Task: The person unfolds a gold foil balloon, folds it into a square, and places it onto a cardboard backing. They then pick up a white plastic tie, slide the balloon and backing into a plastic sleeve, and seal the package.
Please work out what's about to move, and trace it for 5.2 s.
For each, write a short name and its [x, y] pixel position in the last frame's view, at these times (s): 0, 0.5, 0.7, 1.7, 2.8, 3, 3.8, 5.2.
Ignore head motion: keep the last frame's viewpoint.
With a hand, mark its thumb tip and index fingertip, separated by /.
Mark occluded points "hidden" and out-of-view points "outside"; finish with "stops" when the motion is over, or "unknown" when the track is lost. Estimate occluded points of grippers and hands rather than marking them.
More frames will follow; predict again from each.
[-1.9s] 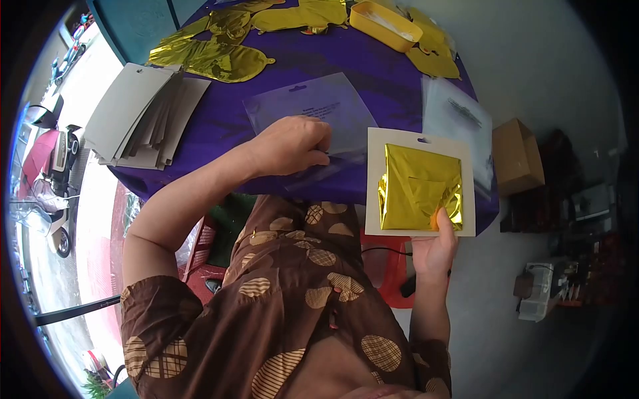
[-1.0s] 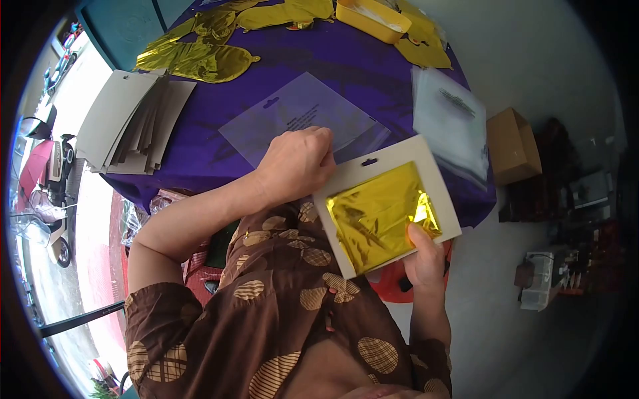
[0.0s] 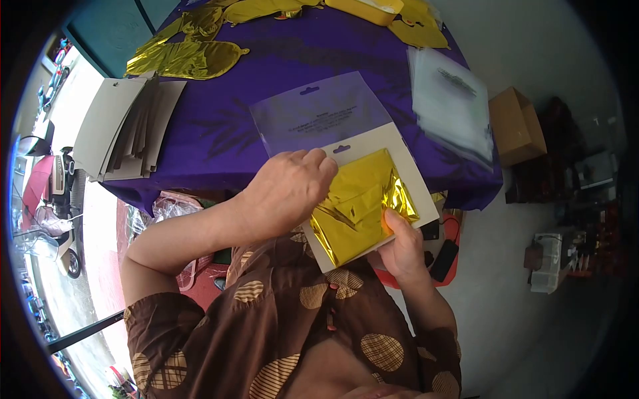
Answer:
folded gold foil balloon: [361, 206] [350, 194] [340, 196] [303, 253] [310, 110] [311, 96] [311, 176] [319, 174]
cardboard backing card: [363, 198] [350, 184] [341, 184] [311, 236] [319, 97] [319, 85] [317, 166] [323, 165]
clear plastic sleeve with printed warning: [324, 130] [335, 117] [325, 116] [311, 191] [321, 83] [318, 73] [315, 156] [321, 157]
left hand: [324, 186]/[316, 177] [252, 144]/[253, 143] [265, 155]/[280, 156] [267, 226]/[278, 214] [262, 126]/[274, 105] [265, 109]/[274, 98] [278, 205]/[283, 177] [303, 228]/[300, 194]
right hand: [389, 211]/[378, 191] [382, 205]/[362, 186] [374, 208]/[355, 187] [366, 219]/[350, 207] [396, 109]/[367, 116] [382, 100]/[360, 102] [395, 192]/[366, 182] [366, 202]/[348, 210]

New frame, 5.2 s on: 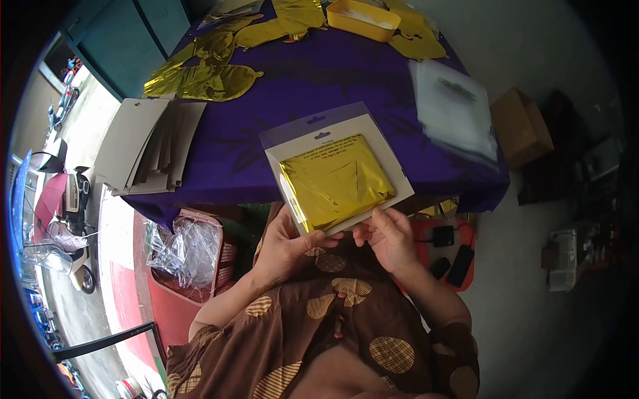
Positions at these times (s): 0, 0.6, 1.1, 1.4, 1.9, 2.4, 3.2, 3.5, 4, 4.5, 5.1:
folded gold foil balloon: [335, 183] [344, 176] [345, 169] [343, 165] [333, 169] [330, 165] [330, 159] [350, 151] [332, 123] stops
cardboard backing card: [339, 175] [345, 171] [342, 164] [341, 161] [334, 163] [331, 158] [333, 154] [349, 146] [322, 119] stops
clear plastic sleeve with printed warning: [336, 168] [340, 165] [338, 159] [337, 156] [332, 159] [332, 159] [335, 158] [352, 151] [327, 120] stops
left hand: [324, 232]/[319, 202] [309, 242]/[296, 242] [348, 222]/[352, 176] [350, 218]/[354, 174] [355, 206]/[360, 162] [349, 198]/[355, 157] [350, 189]/[354, 147] [327, 157]/[316, 121] [298, 141]/[286, 101] [283, 128]/[278, 113] [280, 121]/[274, 112]
right hand: [380, 206]/[364, 215] [385, 193]/[373, 204] [386, 196]/[370, 196] [384, 193]/[368, 191] [365, 200]/[356, 213] [362, 202]/[352, 215] [364, 202]/[351, 215] [382, 171]/[371, 182] [402, 87]/[402, 103] [371, 13]/[371, 17] [356, 14]/[359, 12]

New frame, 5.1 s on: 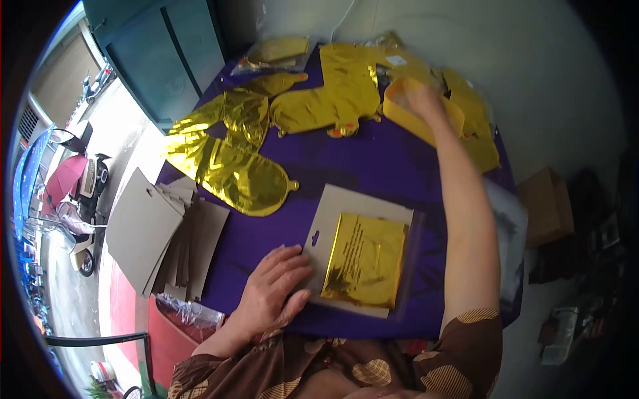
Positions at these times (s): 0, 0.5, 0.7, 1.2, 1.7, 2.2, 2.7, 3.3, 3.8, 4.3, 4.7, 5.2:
thin white plastic straw: hidden [448, 175] [432, 283] [405, 320] [423, 305] [395, 322] [403, 321] [402, 317] [395, 320] [382, 315] stops
left hand: [311, 291]/[306, 269] [320, 272]/[328, 255] [361, 251]/[381, 230] [374, 275]/[397, 248] [375, 274]/[394, 238] [375, 280]/[391, 244] [373, 283]/[390, 248] [373, 285]/[389, 248] [373, 295]/[391, 247] [375, 286]/[391, 246] stops
right hand: [414, 96]/[417, 93] [454, 188]/[455, 190] [451, 292]/[451, 291] [419, 328]/[425, 328] [429, 321]/[431, 321] [403, 332]/[403, 331] [419, 327]/[423, 328] [418, 323]/[422, 322] [407, 323]/[414, 323] [393, 319]/[403, 318] [390, 322]/[402, 326] [390, 322]/[400, 327]

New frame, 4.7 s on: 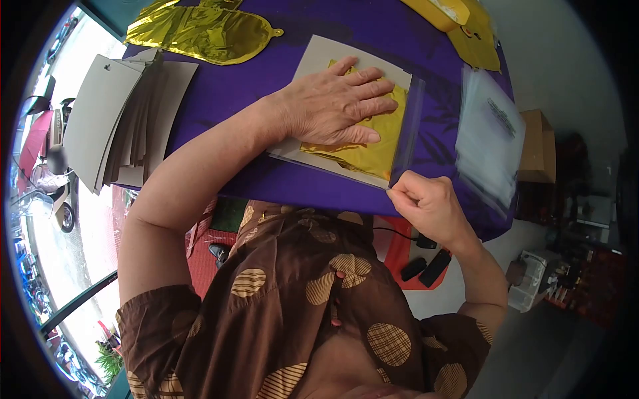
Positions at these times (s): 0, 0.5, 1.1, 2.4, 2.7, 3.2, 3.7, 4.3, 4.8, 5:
folded gold foil balloon: [359, 125] [359, 125] [359, 125] [358, 125] [360, 123] [372, 118] [341, 116] stops
cardboard backing card: [347, 113] [347, 113] [347, 113] [346, 112] [348, 113] [366, 111] [341, 110] stops
clear plastic sleeve with printed warning: [352, 115] [352, 115] [352, 115] [351, 115] [353, 116] [369, 116] [341, 117] stops
thin white plastic straw: [379, 183] [378, 182] [383, 182] [376, 216] [375, 217] [334, 218] [366, 211] [416, 164] [409, 150] [407, 144]
left hand: [377, 144]/[392, 101] [376, 144]/[393, 101] [370, 161]/[391, 102] [347, 171]/[394, 102] [353, 171]/[394, 95] [338, 137]/[377, 80] [372, 155]/[360, 85] [372, 163]/[336, 83] [376, 165]/[368, 94] [376, 164]/[371, 99]
right hand: [393, 192]/[407, 199] [392, 193]/[405, 199] [388, 195]/[401, 198] [397, 207]/[407, 207] [396, 209]/[405, 211] [361, 221]/[371, 216] [386, 222]/[391, 219] [425, 183]/[431, 188] [420, 168]/[428, 174] [420, 164]/[422, 158]

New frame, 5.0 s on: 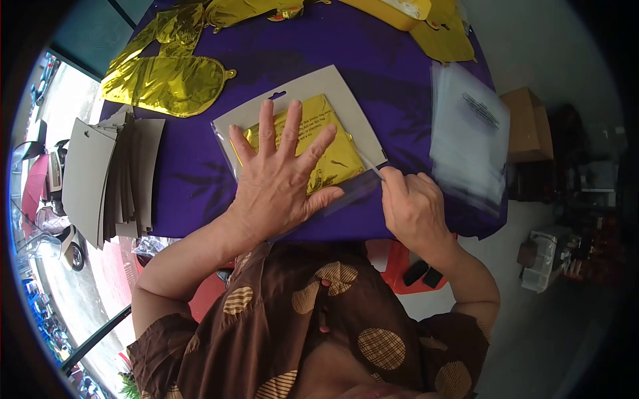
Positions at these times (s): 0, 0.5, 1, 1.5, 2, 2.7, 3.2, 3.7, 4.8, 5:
thin white plastic straw: [371, 166] [365, 159] [363, 158] [368, 172] [372, 162] [375, 163] [370, 163] [370, 148] [365, 144] [365, 144]
right hand: [388, 184]/[388, 178] [385, 181]/[381, 172] [380, 182]/[378, 178] [382, 180]/[379, 175] [388, 181]/[390, 179] [386, 185]/[389, 175] [378, 189]/[390, 173] [382, 166]/[390, 168] [350, 232]/[366, 162] [394, 252]/[389, 227]

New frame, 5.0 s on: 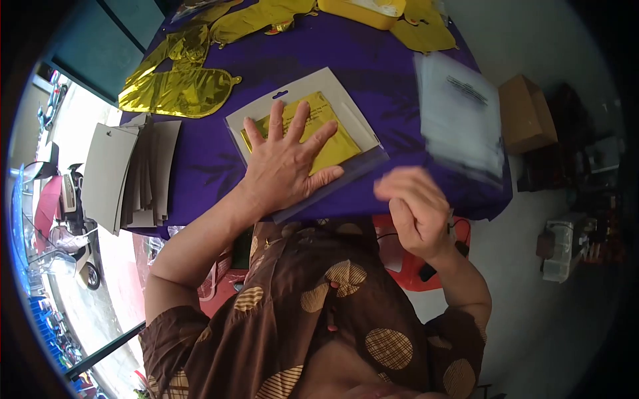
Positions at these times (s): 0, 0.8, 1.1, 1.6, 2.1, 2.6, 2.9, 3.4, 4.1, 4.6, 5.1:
folded gold foil balloon: [304, 136] [304, 136] [314, 165] [327, 189] [327, 213] [333, 205] [343, 193] [350, 198] [333, 197] [344, 230] [336, 235]
cardboard backing card: [305, 133] [305, 133] [313, 158] [323, 181] [317, 199] [319, 197] [329, 192] [337, 197] [327, 204] [335, 235] [328, 242]
clear plastic sleeve with printed warning: [307, 139] [307, 139] [316, 164] [327, 186] [327, 198] [329, 191] [335, 184] [342, 190] [329, 196] [335, 234] [328, 242]
thin white plastic straw: [362, 128] [362, 128] [376, 170] [387, 186] [351, 158] hidden hidden hidden hidden hidden hidden
left hand: [340, 175]/[330, 124] [340, 211]/[345, 163] [349, 216]/[344, 166] [364, 250]/[343, 189] [331, 228]/[327, 154] [329, 191]/[329, 183] [325, 174]/[332, 160] [342, 187]/[356, 172] [256, 200]/[260, 179] [271, 245]/[271, 213] [263, 247]/[258, 227]
right hand: [389, 206]/[385, 189] [347, 226]/[323, 233] [357, 217]/[329, 225] [360, 235]/[346, 250] [361, 257]/[365, 265] [350, 216]/[365, 223] [348, 153]/[352, 142] [354, 154]/[361, 160] [492, 198]/[437, 180] [406, 234]/[390, 231] [441, 248]/[425, 258]

